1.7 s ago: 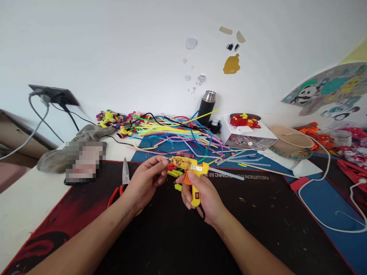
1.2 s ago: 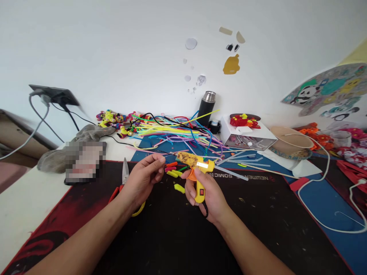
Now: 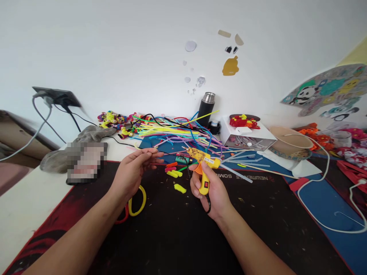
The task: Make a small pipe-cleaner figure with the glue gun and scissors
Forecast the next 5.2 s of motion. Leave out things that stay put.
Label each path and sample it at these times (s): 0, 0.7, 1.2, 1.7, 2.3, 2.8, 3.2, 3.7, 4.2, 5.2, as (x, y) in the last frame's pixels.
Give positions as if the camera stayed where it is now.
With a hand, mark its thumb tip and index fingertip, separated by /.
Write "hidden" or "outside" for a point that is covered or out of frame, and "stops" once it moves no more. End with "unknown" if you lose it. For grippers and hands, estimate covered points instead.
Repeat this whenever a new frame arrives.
yellow hot glue gun: (204, 163) (204, 162) (205, 162) (215, 171) (224, 195) stops
white tissue: (305, 169) (305, 169) (305, 169) (305, 169) (305, 169) (305, 169) (307, 167) (305, 167) (300, 166) (241, 161)
left hand: (155, 151)/(156, 151) (159, 156)/(161, 152) (168, 159)/(165, 159) (169, 161)/(165, 158) (169, 162)/(166, 158) (169, 162)/(166, 160) (168, 162)/(166, 161) (174, 162)/(168, 160) (174, 162)/(169, 161) (183, 170)/(178, 166)
right hand: (201, 161)/(190, 169) (201, 161)/(188, 170) (202, 161)/(188, 169) (210, 164)/(196, 173) (225, 187)/(213, 211) (292, 178)/(291, 182) (291, 173)/(297, 174) (291, 175)/(296, 174) (292, 173)/(296, 172) (242, 171)/(243, 173)

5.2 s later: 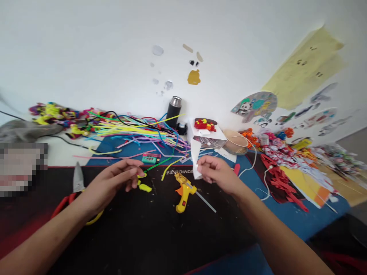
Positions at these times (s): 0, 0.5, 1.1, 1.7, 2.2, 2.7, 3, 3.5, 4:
white tissue: (196, 158) (140, 169) (140, 184) (128, 187) (132, 188) (161, 181) (213, 162) (223, 153) (239, 163)
left hand: (143, 170)/(140, 166) (134, 168)/(136, 180) (141, 178)/(140, 178) (134, 170)/(131, 168) (133, 172)/(132, 172) (140, 177)/(145, 172) (139, 173)/(145, 168) stops
right hand: (196, 166)/(198, 167) (133, 181)/(137, 182) (136, 173)/(137, 171) (128, 171)/(125, 165) (127, 172)/(131, 175) (157, 163)/(164, 172) (213, 149)/(214, 154) (227, 153)/(227, 149) (202, 134)/(202, 130)

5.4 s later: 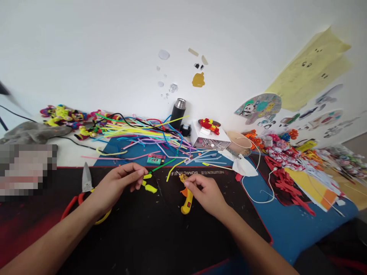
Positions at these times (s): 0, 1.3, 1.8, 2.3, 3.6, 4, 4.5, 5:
yellow hot glue gun: (187, 199) (187, 199) (187, 199) (187, 199) (187, 199) (187, 199) (187, 194) (184, 179)
small folded yellow pipe-cleaner piece: (151, 189) (151, 189) (151, 189) (151, 189) (140, 163) (161, 189) (177, 212) (175, 204)
right hand: (185, 181)/(185, 186) (175, 169)/(172, 172) (176, 165)/(174, 169) (176, 166)/(173, 171) (179, 178)/(178, 184) (188, 200)/(190, 205) (185, 194)/(188, 202) (186, 180)/(188, 187)

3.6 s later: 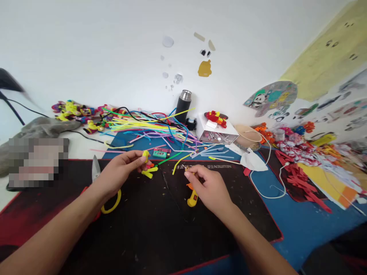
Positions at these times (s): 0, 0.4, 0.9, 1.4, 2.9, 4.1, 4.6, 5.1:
yellow hot glue gun: (193, 196) (193, 196) (193, 185) (191, 170) (179, 155) (185, 151) (181, 154) (182, 154)
small folded yellow pipe-cleaner piece: (146, 156) (167, 181) (183, 204) (182, 197) (163, 173) (145, 154) stops
left hand: (150, 157)/(148, 161) (172, 182)/(171, 183) (188, 211)/(187, 214) (185, 203)/(187, 202) (167, 175)/(169, 175) (151, 156)/(148, 157) (147, 152)/(145, 150) (146, 152)/(144, 151)
right hand: (186, 171)/(184, 177) (194, 193)/(196, 198) (191, 187)/(195, 195) (193, 172)/(195, 180) (177, 160)/(183, 165) (182, 152)/(178, 159) (175, 157)/(167, 157) (176, 157)/(168, 160)

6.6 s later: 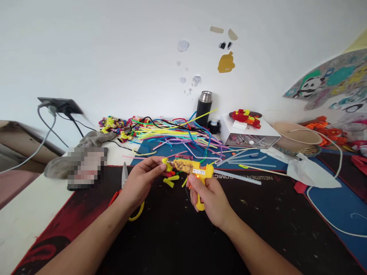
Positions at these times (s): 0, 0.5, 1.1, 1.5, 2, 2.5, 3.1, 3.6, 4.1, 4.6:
right hand: (188, 172)/(188, 191) (187, 173)/(188, 193) (188, 172)/(190, 194) (187, 174)/(192, 199) (187, 172)/(192, 197) (187, 173)/(192, 195) (187, 172)/(193, 195) (186, 174)/(193, 199) stops

